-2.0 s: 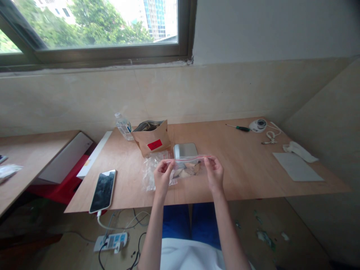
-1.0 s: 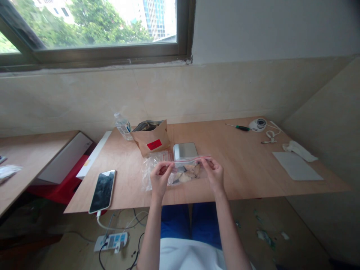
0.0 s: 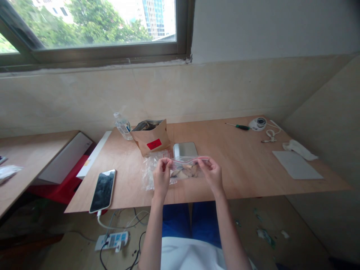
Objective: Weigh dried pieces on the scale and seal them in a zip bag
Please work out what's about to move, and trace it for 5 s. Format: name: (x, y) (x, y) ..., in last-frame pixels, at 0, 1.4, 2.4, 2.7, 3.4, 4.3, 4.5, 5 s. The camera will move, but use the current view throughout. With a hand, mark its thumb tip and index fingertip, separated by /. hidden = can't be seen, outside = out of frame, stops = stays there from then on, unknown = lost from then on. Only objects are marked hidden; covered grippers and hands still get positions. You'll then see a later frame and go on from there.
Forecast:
left hand: (171, 161)/(171, 163) (176, 163)/(176, 164) (177, 165)/(177, 165) stops
right hand: (199, 160)/(198, 160) (199, 160)/(196, 160) (195, 161)/(193, 161) (194, 162)/(193, 162) (191, 164)/(190, 163) (192, 163)/(191, 163) (191, 163)/(190, 164) (191, 165)/(189, 165)

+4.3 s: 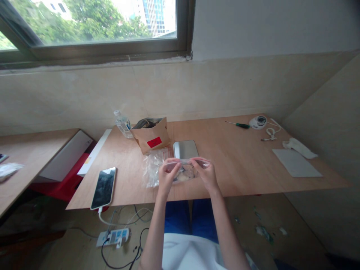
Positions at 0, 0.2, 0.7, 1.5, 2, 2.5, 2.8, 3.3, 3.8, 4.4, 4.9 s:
clear zip bag of dried pieces: (185, 170) (185, 170) (185, 169) (187, 167) (186, 165) (186, 168) (187, 169) (187, 171) (214, 160) (213, 149) (212, 144)
left hand: (179, 164)/(178, 162) (179, 163)/(179, 163) (178, 163)/(178, 162) (183, 161)/(184, 160) (185, 158)/(184, 158) (183, 161)/(181, 164) (177, 157)/(182, 163) (165, 154)/(177, 166) (160, 160)/(171, 165) (161, 168)/(163, 163) (160, 168)/(164, 164)
right hand: (192, 160)/(190, 160) (191, 161)/(190, 161) (191, 162)/(189, 163) (189, 161)/(188, 161) (188, 157)/(188, 157) (192, 157)/(189, 158) (198, 155)/(189, 161) (211, 154)/(194, 165) (231, 146)/(227, 151) (209, 149)/(216, 144) (171, 123)/(167, 115)

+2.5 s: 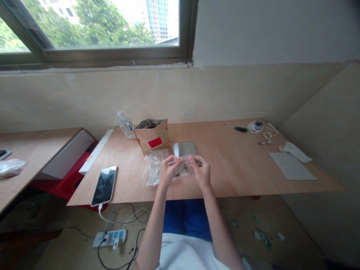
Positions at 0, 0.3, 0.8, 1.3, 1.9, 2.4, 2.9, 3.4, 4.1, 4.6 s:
clear zip bag of dried pieces: (185, 167) (186, 167) (186, 169) (213, 161) (212, 150) (211, 145) stops
brown paper pouch with red label: (152, 136) (152, 136) (152, 136) (152, 136) (152, 136) (152, 136) (154, 144) (156, 146) (160, 147) (160, 147)
left hand: (182, 160)/(180, 163) (177, 156)/(181, 162) (166, 153)/(177, 165) (161, 159)/(171, 164) (160, 168)/(163, 163) (160, 168)/(163, 163) (159, 168)/(163, 164) (145, 164)/(144, 158) (151, 155)/(152, 155) (148, 150)/(150, 153)
right hand: (191, 156)/(189, 158) (197, 155)/(188, 161) (209, 154)/(193, 164) (229, 148)/(225, 153) (208, 150)/(215, 146) (172, 124)/(169, 117) (156, 144)/(151, 146) (151, 153)/(151, 150) (155, 153)/(156, 153) (157, 152)/(153, 151)

